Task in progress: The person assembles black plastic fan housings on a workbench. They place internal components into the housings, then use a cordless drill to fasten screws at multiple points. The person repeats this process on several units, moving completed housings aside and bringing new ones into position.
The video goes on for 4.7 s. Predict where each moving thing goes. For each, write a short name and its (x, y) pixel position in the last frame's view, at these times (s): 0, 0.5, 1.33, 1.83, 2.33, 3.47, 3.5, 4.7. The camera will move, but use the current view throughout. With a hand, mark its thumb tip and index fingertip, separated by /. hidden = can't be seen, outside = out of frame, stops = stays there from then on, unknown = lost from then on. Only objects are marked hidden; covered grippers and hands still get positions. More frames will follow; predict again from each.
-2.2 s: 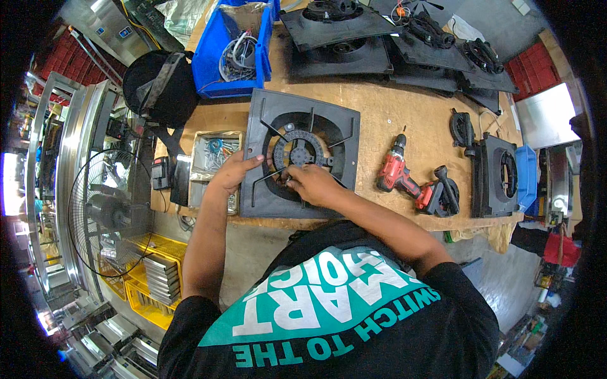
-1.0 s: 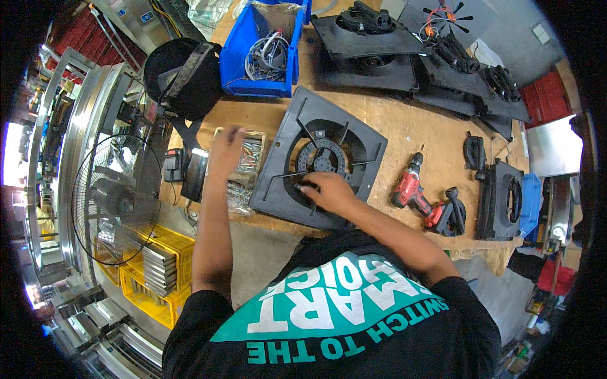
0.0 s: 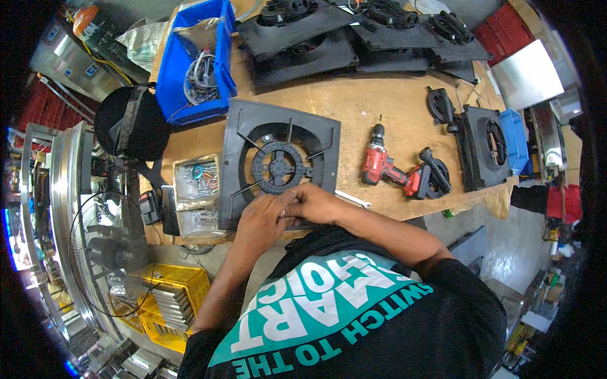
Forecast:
left hand: (292, 216)/(293, 194) (184, 206)/(179, 202) (227, 166)/(232, 149) (219, 160)/(228, 149) (210, 152)/(214, 147) (218, 220)/(211, 215) (219, 219)/(211, 215) (209, 208)/(203, 206)
right hand: (279, 214)/(276, 211) (317, 179)/(312, 173) (314, 177)/(311, 173) (305, 177)/(304, 172) (301, 177)/(301, 168) (411, 167)/(413, 157) stops

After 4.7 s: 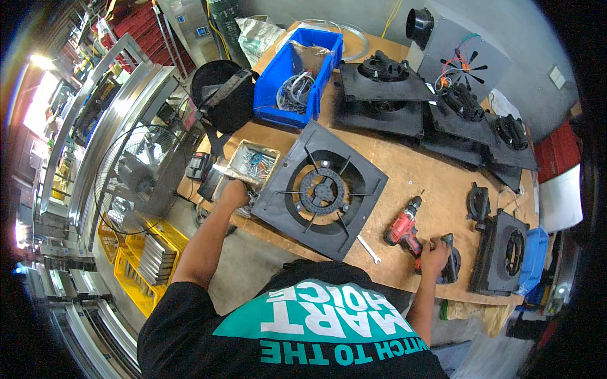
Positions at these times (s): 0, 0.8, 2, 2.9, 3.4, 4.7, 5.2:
red and black cordless drill: (404, 229) (404, 229) (329, 237) (335, 230) (336, 227) (333, 225) (331, 224)
two-compartment tray of screws: (248, 174) (253, 156) stops
left hand: (246, 197)/(241, 192) (254, 207)/(253, 206) (304, 211)/(306, 204) (304, 212)/(309, 203) (298, 210)/(303, 202) (297, 207)/(303, 201) (288, 201)/(297, 197)
right hand: (429, 245)/(434, 241) (427, 247)/(434, 240) (333, 260)/(332, 235) (336, 253)/(337, 230) (336, 248)/(338, 231) (333, 246)/(335, 226) (332, 241)/(334, 223)

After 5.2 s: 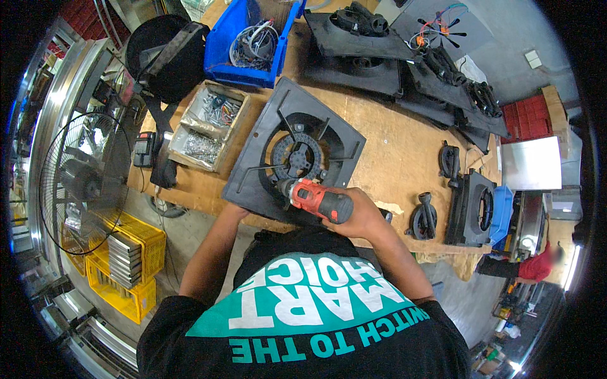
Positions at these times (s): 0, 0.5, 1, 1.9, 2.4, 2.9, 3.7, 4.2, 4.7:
black square housing with fitted burner: (296, 155) (296, 156) (295, 155) (312, 165) stops
red and black cordless drill: (321, 201) (317, 211) (314, 203) (389, 190) (361, 144) (357, 139) (356, 137) (353, 137) (347, 136)
left hand: (256, 173)/(264, 166) (250, 145)/(259, 162) (258, 146)/(267, 160) (232, 191)/(226, 187) (287, 147)/(289, 144) (292, 142)/(296, 140) (292, 140)/(297, 139) (289, 139)/(296, 140) (276, 127)/(284, 128)
right hand: (323, 220)/(320, 198) (329, 221)/(317, 194) (328, 208)/(315, 187) (379, 213)/(380, 193) (360, 168)/(352, 154) (362, 158)/(351, 143) (360, 157)/(350, 143) (357, 156)/(350, 141) (354, 155)/(348, 137)

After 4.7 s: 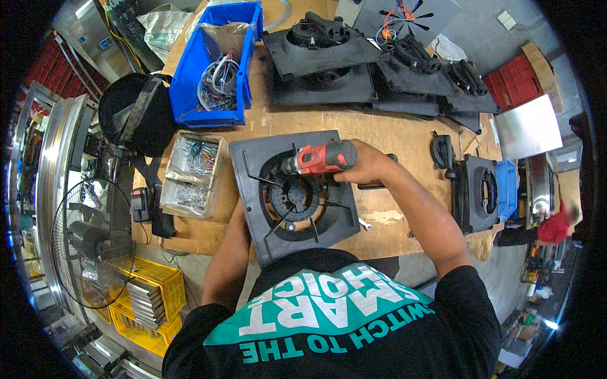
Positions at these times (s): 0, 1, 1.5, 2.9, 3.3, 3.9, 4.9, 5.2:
black square housing with fitted burner: (294, 193) (296, 188) (320, 187) (338, 189) (337, 186) stops
red and black cordless drill: (325, 159) (361, 179) (433, 273) (382, 174) (366, 163) (355, 158) stops
left hand: (255, 163)/(266, 160) (266, 137)/(253, 133) (372, 170)/(375, 149) (250, 203)/(250, 199) (298, 177)/(305, 176) (297, 173)/(306, 173) (288, 168)/(304, 170) (280, 159)/(298, 161)
right hand: (335, 178)/(327, 159) (369, 191)/(359, 169) (422, 287)/(429, 279) (384, 200)/(375, 183) (370, 186)/(361, 167) (367, 180)/(356, 157) (367, 179)/(357, 159) (373, 181)/(362, 158)

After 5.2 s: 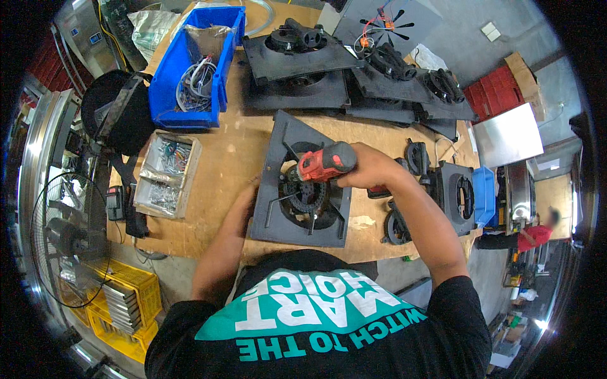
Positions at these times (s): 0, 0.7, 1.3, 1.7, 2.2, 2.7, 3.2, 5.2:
black square housing with fitted burner: (303, 186) (303, 186) (303, 185) (304, 190) (307, 189) (313, 190) (317, 191) (305, 39)
red and black cordless drill: (326, 163) (332, 158) (327, 161) (323, 154) (320, 156) (374, 178) (365, 210) (366, 216)
left hand: (251, 162)/(270, 165) (276, 162)/(270, 158) (277, 165)/(271, 161) (275, 160)/(267, 155) (268, 157)/(261, 152) (308, 238)/(320, 210) (288, 217)/(312, 207) (260, 193)/(254, 179)
right hand: (341, 183)/(331, 161) (344, 179)/(332, 160) (342, 172)/(330, 153) (340, 175)/(325, 155) (335, 174)/(319, 154) (377, 200)/(379, 179) (360, 224)/(373, 208) (308, 22)/(312, 25)

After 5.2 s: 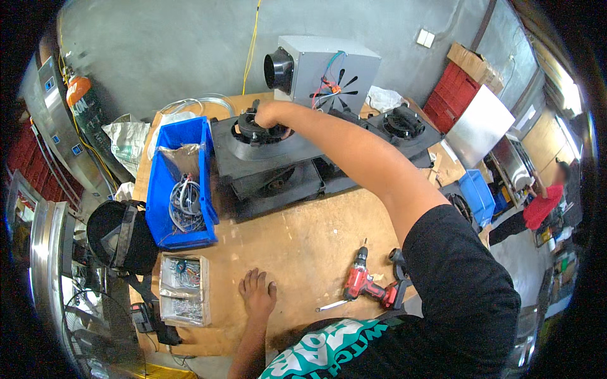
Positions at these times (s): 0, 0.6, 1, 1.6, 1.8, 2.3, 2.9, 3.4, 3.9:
black ring burner with tube: (403, 198) (403, 198) (403, 198) (375, 207) (346, 242) (255, 284) (265, 283) stops
empty black square housing: (459, 207) (459, 207) (459, 207) (459, 207) (459, 207) (454, 214) (496, 191) (408, 242) (303, 286)
left hand: (272, 285)/(263, 274) (261, 284)/(253, 273) (306, 266)/(306, 257) (319, 265)/(318, 247) (325, 259)/(328, 239) (242, 278)/(236, 276) (242, 277)/(225, 260) (352, 302)/(341, 267) (264, 308)/(262, 296)
right hand: (263, 123)/(267, 122) (395, 200)/(400, 188) (416, 227)/(421, 216) (384, 211)/(383, 205) (363, 232)/(353, 230) (433, 227)/(448, 210) (516, 211)/(515, 187) (433, 309)/(429, 264) (352, 269)/(347, 256)

